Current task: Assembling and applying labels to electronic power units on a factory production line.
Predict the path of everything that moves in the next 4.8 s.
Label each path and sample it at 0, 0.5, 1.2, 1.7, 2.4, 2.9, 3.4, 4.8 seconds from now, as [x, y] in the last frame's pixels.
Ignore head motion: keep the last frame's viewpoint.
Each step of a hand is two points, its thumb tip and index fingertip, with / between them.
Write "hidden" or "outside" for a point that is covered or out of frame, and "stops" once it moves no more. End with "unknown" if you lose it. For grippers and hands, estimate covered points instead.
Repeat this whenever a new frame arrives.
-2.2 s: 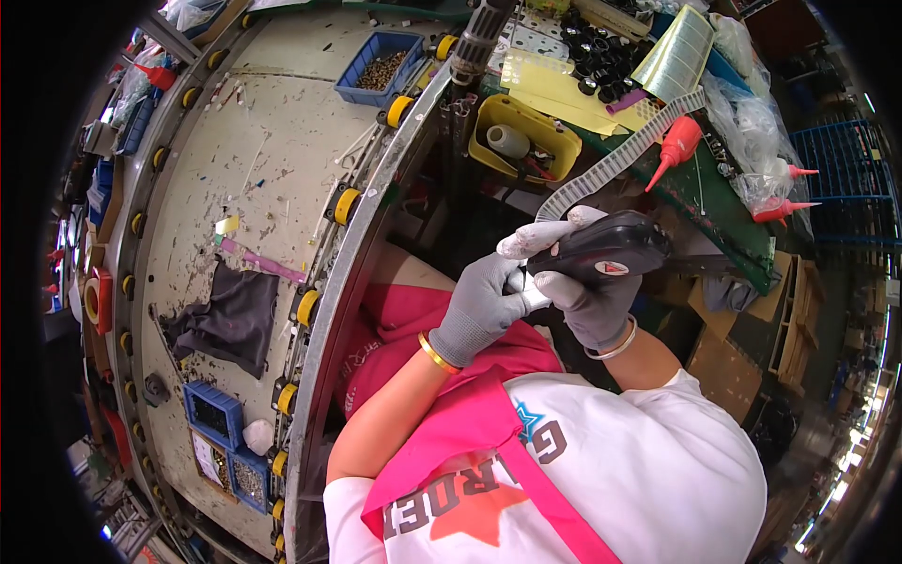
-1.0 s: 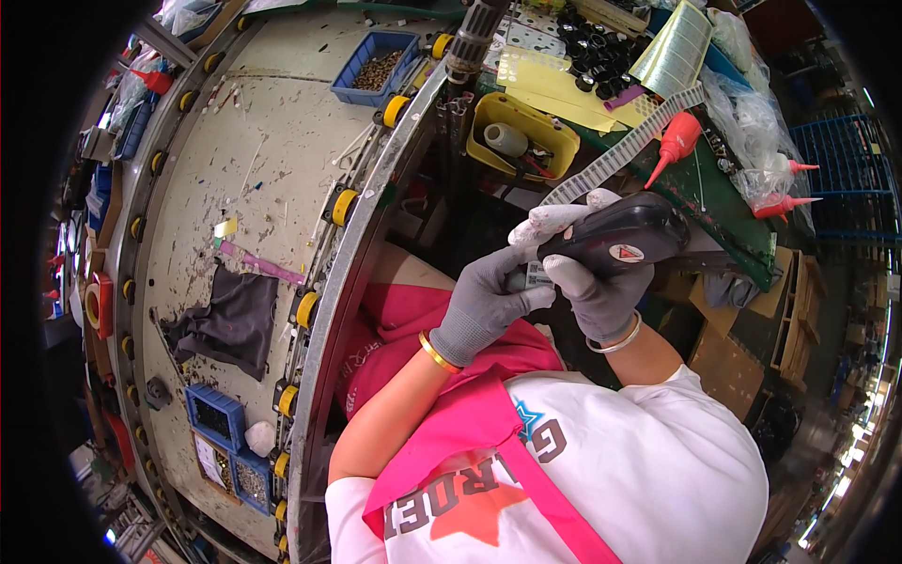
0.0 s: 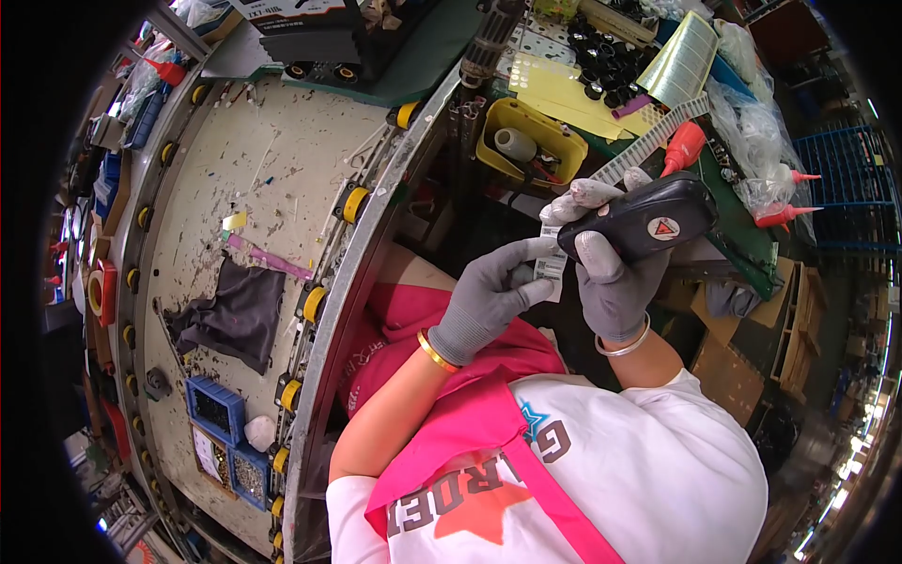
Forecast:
black handheld barcode scanner: [645, 220] [637, 230] [630, 236] [626, 243] [631, 262] [629, 257] stops
long white barcode label strip: [613, 169] [609, 174] [608, 175] [607, 176] [594, 180] [593, 182] [595, 182] [579, 164]
left hand: [549, 288]/[553, 243] [553, 290]/[557, 253] [555, 284]/[554, 248] [549, 277]/[550, 251] [552, 274]/[554, 255] [555, 276]/[554, 263] [552, 280]/[552, 251] [541, 271]/[547, 235]
right hand: [586, 242]/[627, 167] [569, 252]/[600, 179] [560, 267]/[603, 188] [554, 274]/[597, 193] [556, 282]/[610, 208] [562, 273]/[587, 215] [559, 273]/[606, 204] [564, 270]/[623, 200]

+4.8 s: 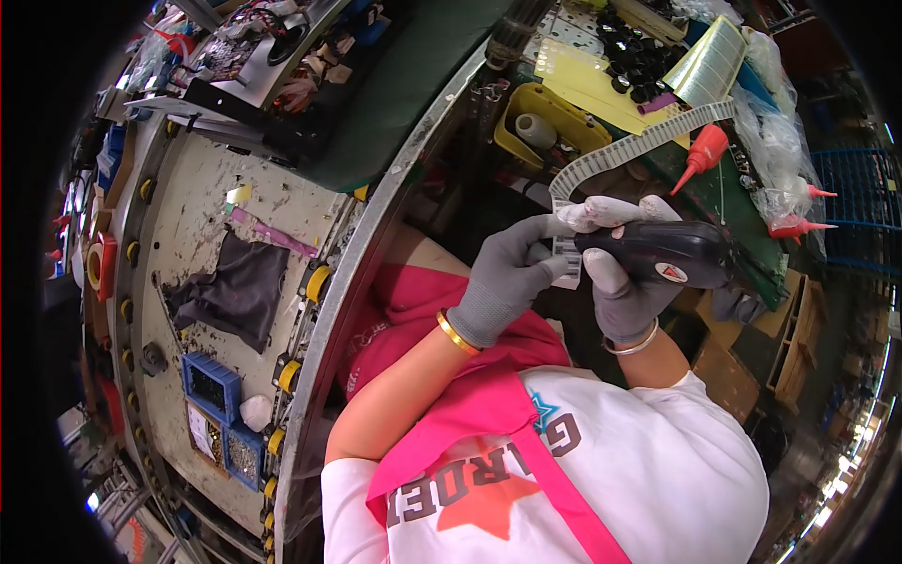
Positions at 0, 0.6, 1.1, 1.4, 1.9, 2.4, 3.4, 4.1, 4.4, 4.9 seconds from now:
black handheld barcode scanner: [660, 252] [662, 250] [656, 252] [655, 244] [678, 234] [676, 239] [671, 230] [666, 239] [658, 248] [643, 253]
right hand: [588, 265]/[655, 199] [585, 268]/[651, 192] [579, 266]/[639, 195] [582, 252]/[639, 187] [612, 235]/[654, 182] [621, 239]/[677, 183] [624, 232]/[670, 177] [593, 246]/[654, 183] [587, 256]/[647, 192] [568, 260]/[625, 196]

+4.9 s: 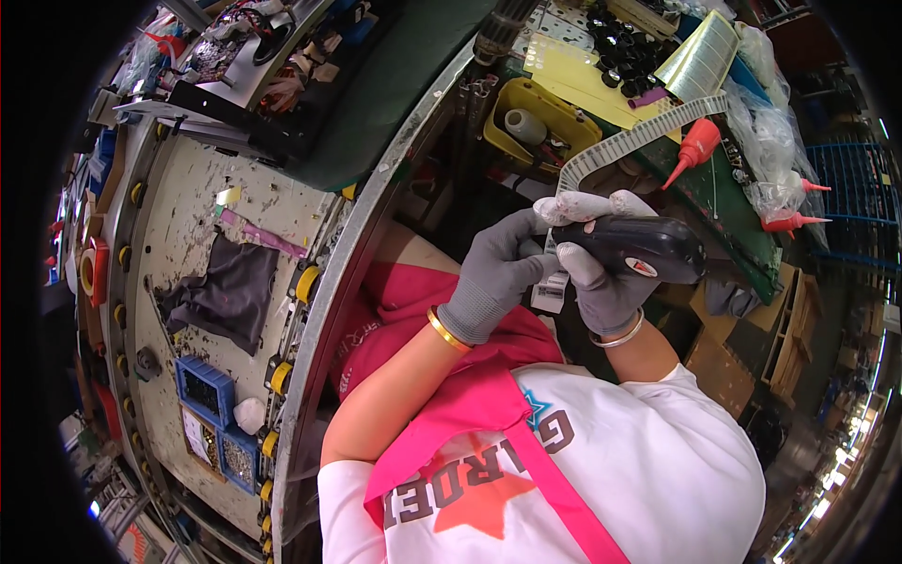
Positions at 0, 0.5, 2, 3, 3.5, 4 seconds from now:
black handheld barcode scanner: [634, 248] [641, 242] [609, 183] [307, 409] [291, 435] [260, 436]
long white barcode label strip: [600, 154] [605, 156] [649, 138] hidden hidden hidden
left hand: [552, 262]/[559, 221] [557, 269]/[566, 224] [549, 188]/[536, 163] [251, 411]/[305, 352] [246, 456]/[286, 382] [268, 460]/[278, 408]
right hand: [558, 256]/[615, 190] [570, 244]/[624, 182] [577, 226]/[586, 206] [345, 421]/[253, 412] [329, 438]/[241, 435] [288, 444]/[241, 435]

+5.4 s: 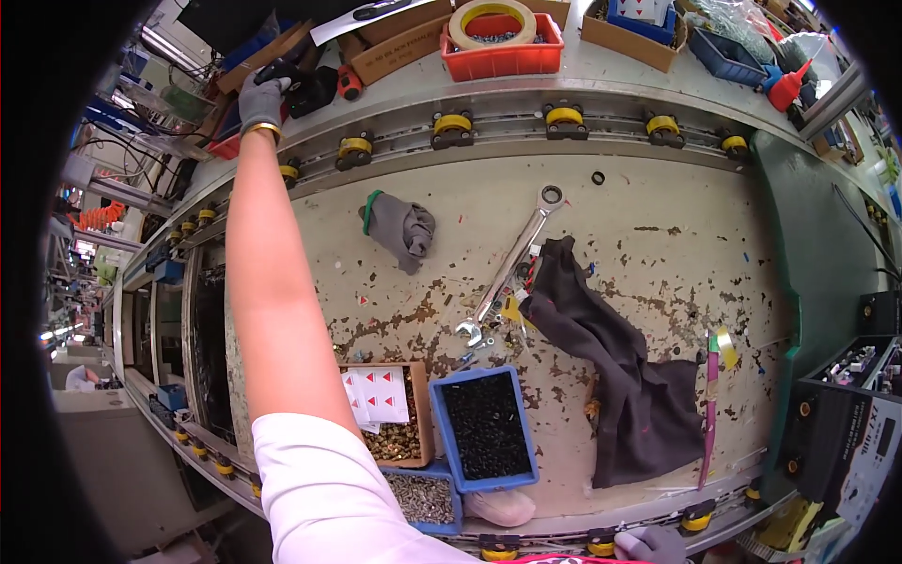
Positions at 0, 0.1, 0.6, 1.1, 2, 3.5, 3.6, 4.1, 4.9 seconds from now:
black handheld barcode scanner: [283, 73] [276, 75] [280, 76] [271, 67] [278, 61] [261, 80] [268, 75] [268, 81] [251, 98]
left hand: [286, 78]/[277, 65] [282, 81]/[272, 70] [280, 76]/[273, 67] [275, 74]/[248, 55] [278, 59]/[258, 37] [272, 56]/[237, 66] [282, 59]/[251, 64] [278, 69]/[257, 87] [258, 84]/[247, 109]

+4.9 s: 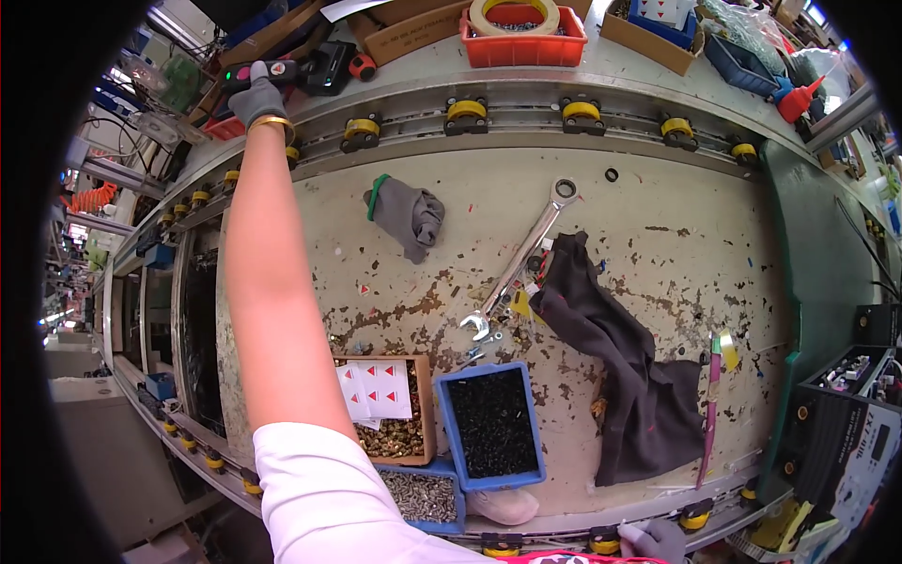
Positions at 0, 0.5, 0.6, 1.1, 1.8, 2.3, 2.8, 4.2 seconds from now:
black handheld barcode scanner: [262, 73] [287, 50] [286, 51] [297, 49] [302, 45] stops
left hand: [271, 59]/[257, 84] [295, 45]/[271, 51] [298, 45]/[279, 46] [298, 47]/[272, 44] [297, 43]/[277, 20] [284, 52]/[283, 27] [282, 44]/[293, 16] [403, 368]/[406, 332]

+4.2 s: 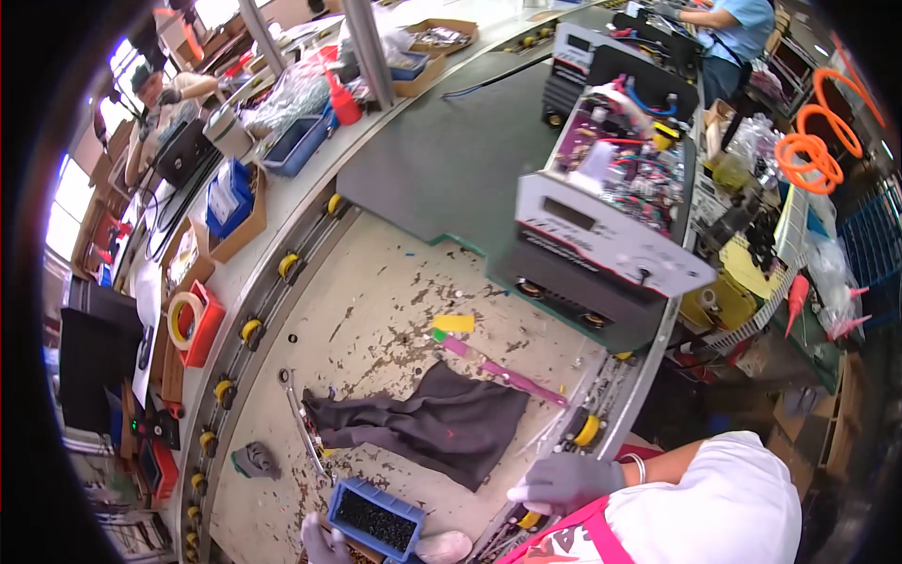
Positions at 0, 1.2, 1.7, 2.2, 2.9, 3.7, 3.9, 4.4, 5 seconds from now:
open power unit with purple circuit board: [613, 190] [520, 315] [459, 517] [462, 468] [456, 457] stops
black power cable: hidden [814, 241] [789, 210] [703, 195] [695, 255] [712, 347] stops
white sheet of red triangle stickers: [332, 550] [332, 550] [332, 550] [332, 550] [332, 550] [332, 550] [330, 546] [333, 551] outside
left hand: [333, 533]/[314, 517] outside outside outside outside [344, 550]/[316, 552] [343, 549]/[329, 548] [345, 554]/[336, 550] outside
right hand: [537, 506]/[512, 495] [548, 468]/[535, 439] [621, 310]/[638, 256] [557, 195]/[544, 132] [693, 380]/[687, 376] [564, 512]/[553, 514] [561, 512]/[551, 514] [561, 511]/[551, 514] [569, 533]/[547, 530]

